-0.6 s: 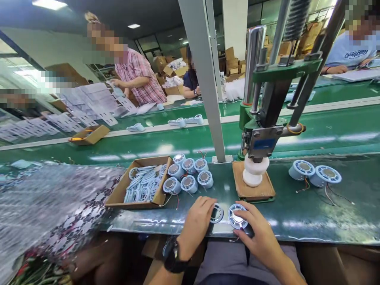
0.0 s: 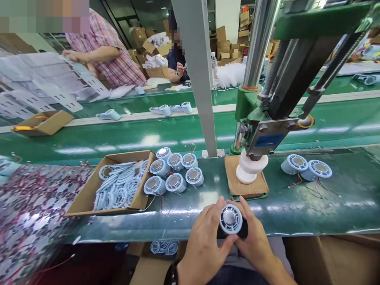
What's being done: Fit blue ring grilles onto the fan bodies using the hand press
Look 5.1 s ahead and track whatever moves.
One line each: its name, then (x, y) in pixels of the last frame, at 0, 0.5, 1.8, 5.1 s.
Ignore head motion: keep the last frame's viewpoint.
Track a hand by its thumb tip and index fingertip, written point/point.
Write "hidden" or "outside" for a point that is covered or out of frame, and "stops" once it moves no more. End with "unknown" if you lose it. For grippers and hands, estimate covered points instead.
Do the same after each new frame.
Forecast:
left hand: (228, 229)/(222, 200) (228, 228)/(211, 200) (233, 231)/(213, 198) (142, 161)/(140, 155)

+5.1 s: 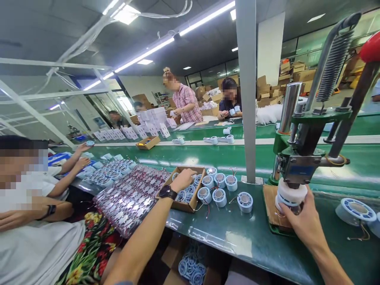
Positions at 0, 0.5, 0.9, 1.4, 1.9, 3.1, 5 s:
light blue fan body: (245, 202) (245, 202) (242, 199) (266, 236) (266, 237) (264, 234) (288, 201)
blue ring grille: hidden (205, 195) (227, 225) (242, 233) (264, 240) (263, 239) hidden
left hand: (199, 174)/(198, 170) (199, 191)/(202, 191) (223, 225)/(227, 216) (240, 244)/(238, 217) (258, 249)/(263, 221) (261, 251)/(255, 222) (301, 209)/(293, 193)

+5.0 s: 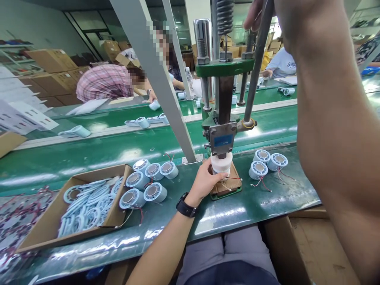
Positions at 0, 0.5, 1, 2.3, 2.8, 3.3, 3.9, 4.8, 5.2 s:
light blue fan body: (220, 170) (223, 171) (222, 175) (208, 239) (237, 204) (261, 176) stops
light blue fan body: (155, 192) (155, 192) (155, 192) (155, 192) (155, 192) (180, 188) (203, 206) (209, 212) (208, 213)
blue ring grille: hidden hidden (222, 172) (207, 238) hidden hidden (263, 172) stops
left hand: (230, 172)/(225, 160) (227, 175)/(218, 153) (228, 185)/(206, 157) (183, 221)/(203, 214) (140, 202)/(148, 207) (177, 188)/(166, 170) (111, 183)/(114, 185) (190, 221)/(183, 195) (199, 213)/(181, 190)

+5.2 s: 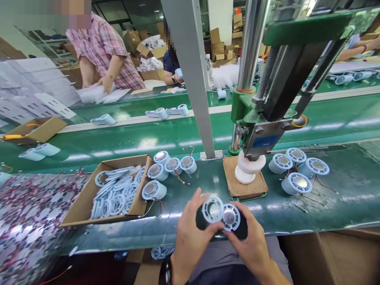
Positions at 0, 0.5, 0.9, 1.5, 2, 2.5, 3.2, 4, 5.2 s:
blue ring grille: (213, 209) (228, 216) (229, 216) (228, 215) (229, 215) (228, 216) (229, 216) (152, 247) hidden
left hand: (221, 216)/(204, 189) (230, 222)/(218, 195) (228, 228)/(220, 200) (223, 223)/(222, 203) (233, 225)/(225, 202) (227, 225)/(222, 204) (231, 226)/(220, 202) (153, 234)/(150, 233) (169, 201)/(174, 195)
right hand: (230, 223)/(234, 205) (233, 222)/(241, 201) (233, 223)/(238, 199) (235, 221)/(234, 200) (233, 223)/(241, 200) (235, 221)/(233, 199) (236, 218)/(251, 191) (227, 222)/(243, 189) (228, 216)/(230, 194)

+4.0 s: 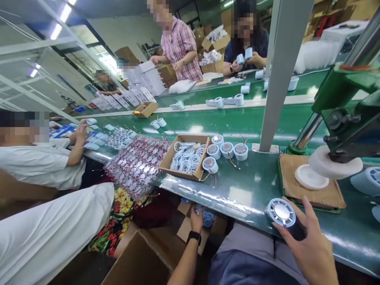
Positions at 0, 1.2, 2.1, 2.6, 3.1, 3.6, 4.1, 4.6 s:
blue ring grille: hidden hidden (174, 150) (245, 204) hidden hidden hidden hidden
blue ring grille: hidden hidden hidden hidden hidden hidden (190, 152) (254, 208)
left hand: (200, 200)/(197, 199) (223, 178)/(226, 175) (183, 151)/(184, 153) (246, 204)/(246, 189) unknown
right hand: (279, 218)/(305, 194) (280, 214)/(284, 193) (278, 213)/(285, 192) (279, 215)/(286, 192) (278, 216)/(292, 191) (278, 214)/(290, 189) (279, 213)/(286, 191) (283, 223)/(290, 196)

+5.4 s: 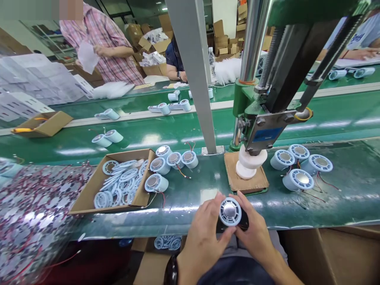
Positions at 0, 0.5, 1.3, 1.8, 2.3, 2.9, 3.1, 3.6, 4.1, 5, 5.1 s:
light blue fan body: (230, 215) (230, 213) (229, 211) (228, 212) (232, 221) (233, 229) (234, 230) (235, 238) (234, 239) (231, 239) (231, 239)
blue ring grille: (230, 211) (230, 211) (229, 209) (228, 209) (232, 218) (234, 226) (234, 227) (235, 236) stops
left hand: (227, 222)/(217, 193) (228, 220)/(219, 191) (227, 219)/(219, 189) (232, 223)/(216, 192) (238, 234)/(214, 197) (242, 244)/(222, 206) (243, 244)/(222, 207) (243, 260)/(226, 216) (240, 264)/(225, 214) (240, 254)/(225, 214) (242, 254)/(226, 215)
right hand: (235, 219)/(236, 192) (235, 218)/(238, 191) (235, 215)/(240, 190) (232, 217)/(235, 195) (237, 226)/(263, 202) (239, 241)/(270, 208) (235, 242)/(270, 209) (238, 248)/(277, 231) (238, 242)/(249, 223) (236, 245)/(245, 235) (236, 243)/(247, 234)

